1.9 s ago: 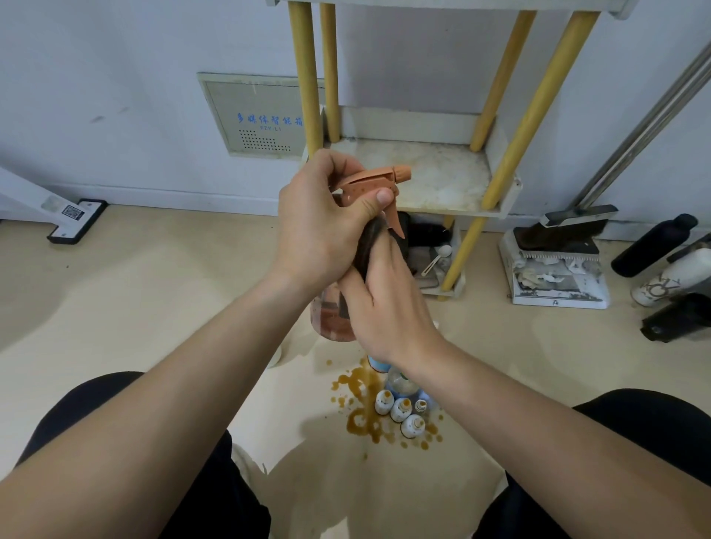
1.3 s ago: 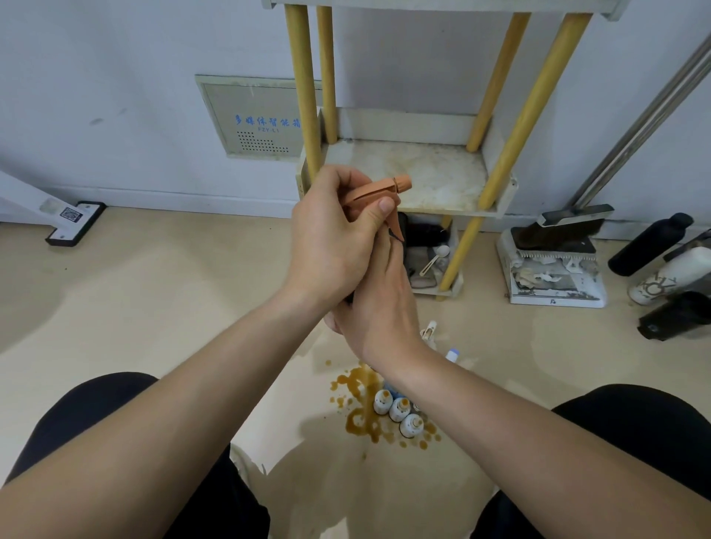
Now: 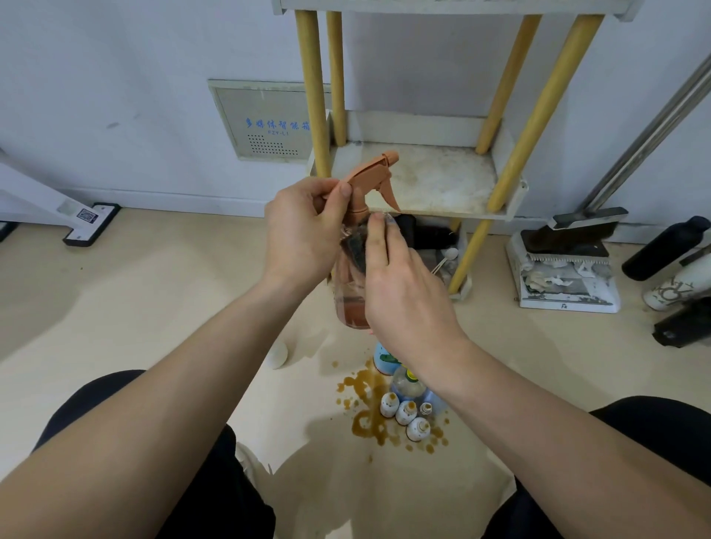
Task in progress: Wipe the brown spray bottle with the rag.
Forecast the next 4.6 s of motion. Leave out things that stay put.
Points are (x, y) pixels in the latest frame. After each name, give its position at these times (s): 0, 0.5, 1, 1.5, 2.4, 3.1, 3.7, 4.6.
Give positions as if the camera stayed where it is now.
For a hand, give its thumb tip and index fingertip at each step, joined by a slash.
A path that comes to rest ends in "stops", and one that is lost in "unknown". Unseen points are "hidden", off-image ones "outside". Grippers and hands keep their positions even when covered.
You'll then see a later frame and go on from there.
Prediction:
brown translucent spray bottle: (352, 261) (380, 263) (366, 254) (346, 242) (384, 237) (410, 202) (348, 164) (350, 161)
dark gray rag: (358, 244) (397, 196) (377, 224) (364, 269) hidden (382, 193) stops
left hand: (343, 182)/(357, 192) (367, 195)/(381, 206) (348, 184)/(362, 187) (328, 182)/(340, 185) (365, 183)/(369, 181) (401, 285)/(385, 248) (373, 225)/(365, 212) (373, 224)/(365, 208)
right hand: (379, 263)/(382, 207) (404, 208)/(401, 177) (389, 236)/(380, 204) (368, 286)/(358, 264) (356, 234)/(386, 227) (385, 196)/(397, 187) (402, 232)/(386, 187) (398, 221)/(390, 172)

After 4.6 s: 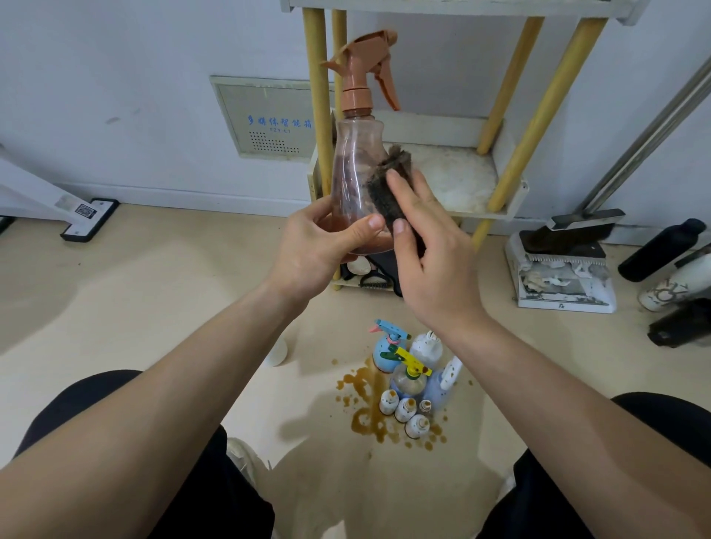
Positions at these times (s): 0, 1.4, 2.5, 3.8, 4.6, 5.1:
brown translucent spray bottle: (358, 158) (382, 161) (392, 152) stops
dark gray rag: (390, 192) (421, 192) (430, 187) (429, 194) (434, 185) (433, 191)
left hand: (379, 220)/(371, 205) (395, 237)/(361, 191) (391, 249)/(370, 176) (381, 231)/(363, 183) (369, 238)/(367, 184) (366, 229)/(359, 189)
right hand: (404, 218)/(397, 169) (430, 209)/(431, 163) (436, 214)/(431, 169) (432, 218)/(443, 163) (437, 214)/(443, 159) (434, 215)/(436, 165)

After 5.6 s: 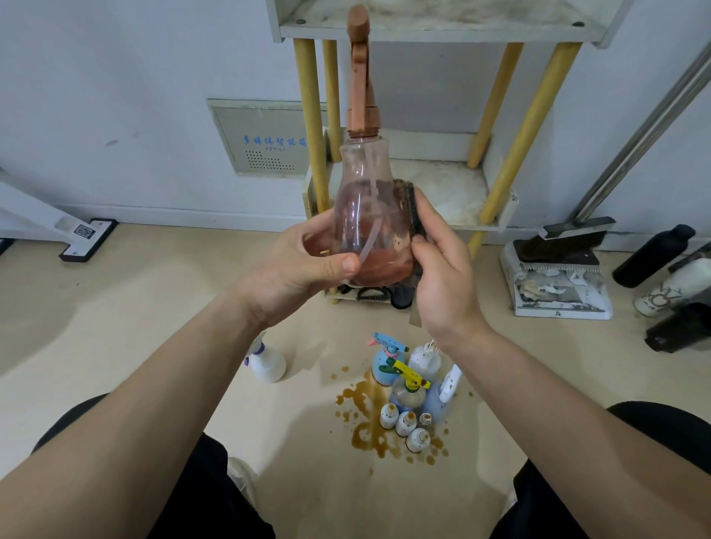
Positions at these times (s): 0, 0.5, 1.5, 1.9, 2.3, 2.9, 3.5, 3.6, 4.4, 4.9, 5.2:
brown translucent spray bottle: (368, 183) (362, 181) (351, 185) (355, 191) (361, 194) (374, 206) (346, 233) (346, 232) (359, 266) (357, 278) (355, 267)
dark gray rag: (411, 217) (400, 214) (389, 204) (390, 210) (390, 205) (365, 214) (379, 218) (380, 216) (368, 238) (364, 254) (393, 254)
left hand: (372, 268)/(372, 227) (381, 243)/(368, 205) (370, 236)/(356, 224) (374, 243)/(345, 222) (388, 248)/(349, 224) (375, 272)/(348, 213) (381, 263)/(335, 196) (381, 261)/(333, 195) (391, 293)/(353, 205) (393, 300)/(345, 203) (386, 296)/(338, 196)
right hand: (418, 238)/(409, 191) (406, 241)/(409, 186) (407, 241)/(403, 187) (405, 238)/(402, 185) (408, 239)/(401, 184) (393, 248)/(373, 204) (403, 242)/(386, 196) (402, 240)/(385, 192) (407, 250)/(360, 229) (402, 269)/(352, 247) (413, 256)/(374, 226)

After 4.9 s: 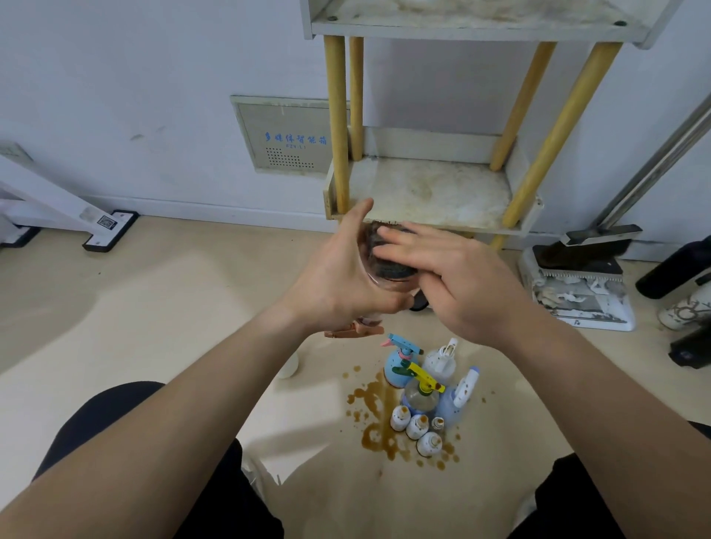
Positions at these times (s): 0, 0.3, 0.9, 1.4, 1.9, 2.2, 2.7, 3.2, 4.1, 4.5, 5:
brown translucent spray bottle: (381, 278) (379, 267) (390, 270) (395, 279) (390, 284) (389, 288) (388, 275) (388, 289) (385, 280) (375, 273) (389, 300)
dark gray rag: (389, 253) (418, 255) (413, 234) (429, 226) (413, 234) (410, 240) (436, 244) (406, 240) (418, 233) (415, 237) (422, 262)
left hand: (418, 302)/(370, 201) (410, 297)/(364, 194) (425, 304)/(379, 205) (400, 315)/(404, 271) (411, 319)/(415, 282) (416, 324)/(410, 285) (408, 306)/(404, 271) (418, 319)/(408, 280) (400, 320)/(396, 286) (398, 302)/(395, 270) (394, 341)/(397, 295)
right hand: (428, 270)/(377, 246) (438, 257)/(400, 226) (372, 310)/(395, 228) (407, 262)/(415, 205) (400, 278)/(405, 201) (403, 256)/(392, 215) (432, 249)/(417, 215) (413, 243)/(388, 219) (401, 263)/(413, 199) (422, 255)/(416, 207) (388, 302)/(394, 248)

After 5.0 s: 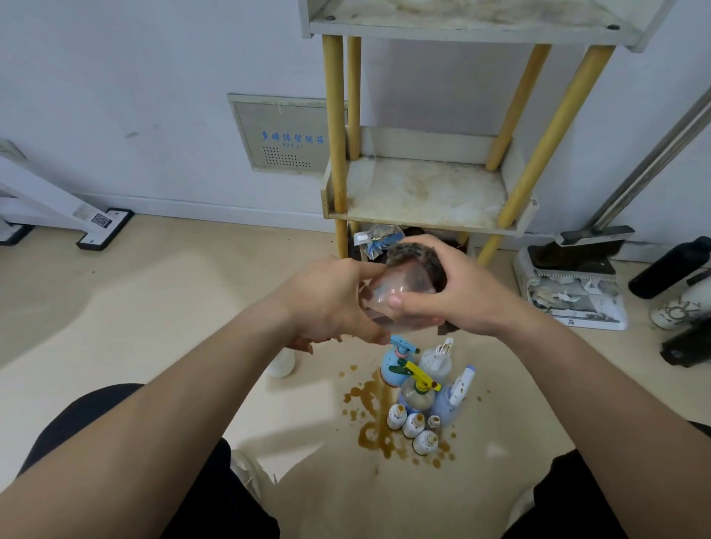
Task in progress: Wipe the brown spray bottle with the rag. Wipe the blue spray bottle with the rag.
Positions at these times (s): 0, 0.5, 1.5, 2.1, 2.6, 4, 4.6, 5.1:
brown translucent spray bottle: (387, 298) (381, 327) (391, 228) (382, 213) (371, 213) (200, 357) (207, 369) (227, 383)
dark gray rag: (419, 260) (403, 303) (424, 285) (414, 249) (403, 254) (285, 367) (286, 369) (293, 362)
left hand: (391, 338)/(394, 293) (377, 359)/(379, 301) (385, 262)/(384, 216) (392, 260)/(376, 229) (392, 257)/(360, 223) (193, 333)/(183, 332) (196, 364)/(189, 359) (216, 377)/(209, 368)
right hand: (385, 299)/(391, 247) (382, 373)/(387, 317) (379, 275)/(396, 243) (416, 246)/(411, 194) (403, 244)/(391, 211) (287, 381)/(279, 352) (287, 382)/(283, 366) (292, 374)/(287, 359)

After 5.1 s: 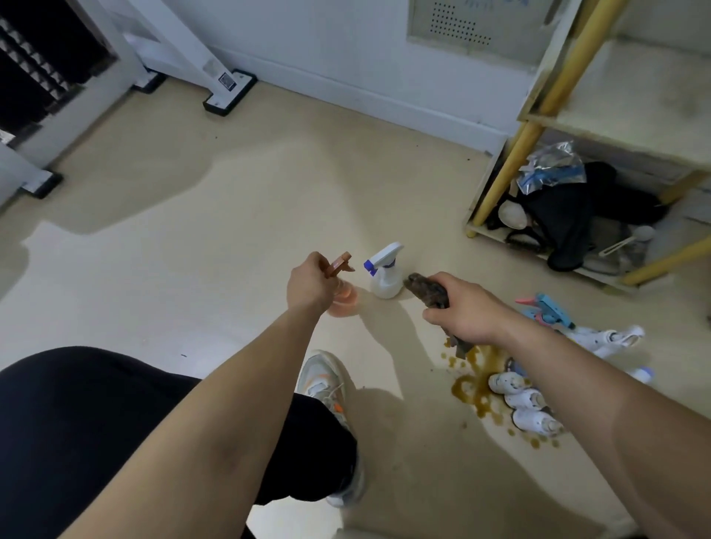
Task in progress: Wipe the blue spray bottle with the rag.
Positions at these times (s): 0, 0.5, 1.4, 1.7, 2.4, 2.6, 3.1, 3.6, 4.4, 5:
brown translucent spray bottle: (343, 292) (373, 299) (373, 299) (373, 299) (373, 299) hidden hidden hidden hidden hidden
blue spray bottle with pink collar: (540, 315) (540, 315) (539, 322) (555, 293) (704, 324) (704, 318) outside outside outside outside
dark gray rag: (431, 297) (618, 295) (702, 342) outside outside outside outside outside outside outside
left hand: (333, 282)/(327, 271) (479, 279)/(470, 250) (550, 298)/(547, 292) (574, 263)/(572, 254) outside outside outside outside outside outside
right hand: (429, 310)/(422, 290) (602, 315)/(602, 281) (696, 357)/(694, 325) outside outside outside outside outside outside outside

